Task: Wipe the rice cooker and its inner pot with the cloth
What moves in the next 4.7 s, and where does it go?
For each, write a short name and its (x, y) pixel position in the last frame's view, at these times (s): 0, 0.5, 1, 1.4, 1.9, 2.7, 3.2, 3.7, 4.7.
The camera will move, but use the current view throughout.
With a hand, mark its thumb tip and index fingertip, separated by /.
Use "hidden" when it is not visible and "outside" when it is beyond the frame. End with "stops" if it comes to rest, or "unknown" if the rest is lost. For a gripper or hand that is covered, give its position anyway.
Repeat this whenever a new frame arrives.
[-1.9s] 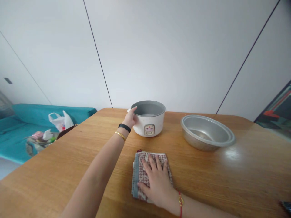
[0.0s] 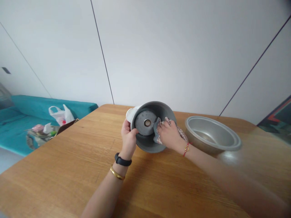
white rice cooker: (151, 126) (151, 125) (150, 127) (147, 126) (146, 125) (147, 124) (144, 124) (151, 128) (156, 135)
checkered cloth with blue trim: (165, 130) (149, 148) (150, 118) (162, 111) (153, 118) (149, 131) (175, 129) (182, 127) (183, 122)
left hand: (139, 130)/(135, 117) (144, 126)/(137, 117) (142, 126)/(135, 115) (136, 129)/(133, 115) (134, 129)/(129, 117) (133, 128)/(129, 117) (128, 127)/(124, 122) (128, 134)/(124, 128) (145, 161)/(138, 151)
right hand: (158, 134)/(158, 128) (141, 131)/(136, 136) (145, 117)/(152, 104) (161, 112)/(163, 103) (157, 126)/(152, 116) (159, 133)/(152, 126) (175, 123)/(174, 122) (173, 122)/(177, 118) (181, 118)/(175, 117)

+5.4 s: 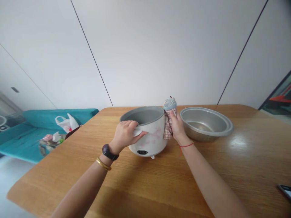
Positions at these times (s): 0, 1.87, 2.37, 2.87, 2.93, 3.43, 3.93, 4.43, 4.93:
white rice cooker: (145, 131) (120, 110) (136, 123) (136, 137) (140, 140) (139, 131) (140, 127) (139, 127) (136, 128)
checkered cloth with blue trim: (169, 118) (143, 127) (149, 117) (155, 105) (156, 104) (160, 106) (160, 111) (159, 121) (122, 141)
left hand: (147, 132)/(138, 129) (98, 119)/(98, 129) (105, 117)/(104, 128) (105, 123)/(108, 125) (105, 124)/(109, 123) (114, 118)/(121, 118) (120, 121)/(125, 121) (114, 119)/(124, 118) (121, 120)/(126, 119)
right hand: (169, 111)/(166, 111) (149, 127)/(147, 127) (151, 126)/(151, 130) unknown

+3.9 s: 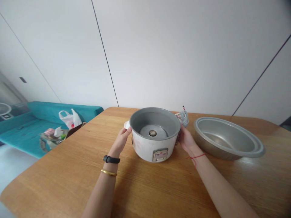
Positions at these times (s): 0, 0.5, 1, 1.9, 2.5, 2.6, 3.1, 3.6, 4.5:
metal inner pot: (228, 139) (228, 139) (228, 139) (227, 137) (200, 93) (183, 101) (156, 118) (154, 123) (155, 123)
checkered cloth with blue trim: (182, 120) (180, 132) (147, 160) (207, 209) stops
left hand: (132, 126)/(136, 125) (126, 123)/(134, 122) (132, 125)/(137, 123) (132, 125)/(137, 123) (131, 124)/(137, 123) (131, 125)/(137, 123) (126, 121)/(134, 124) (124, 122)/(134, 122) (112, 122)/(117, 118)
right hand: (178, 121)/(173, 124) (178, 125)/(172, 124) (154, 170)/(152, 156) (245, 143)/(251, 142) (238, 95)/(243, 89) (215, 100)/(220, 95) (175, 114)/(179, 112) (174, 120)/(175, 116) (148, 144)/(150, 136)

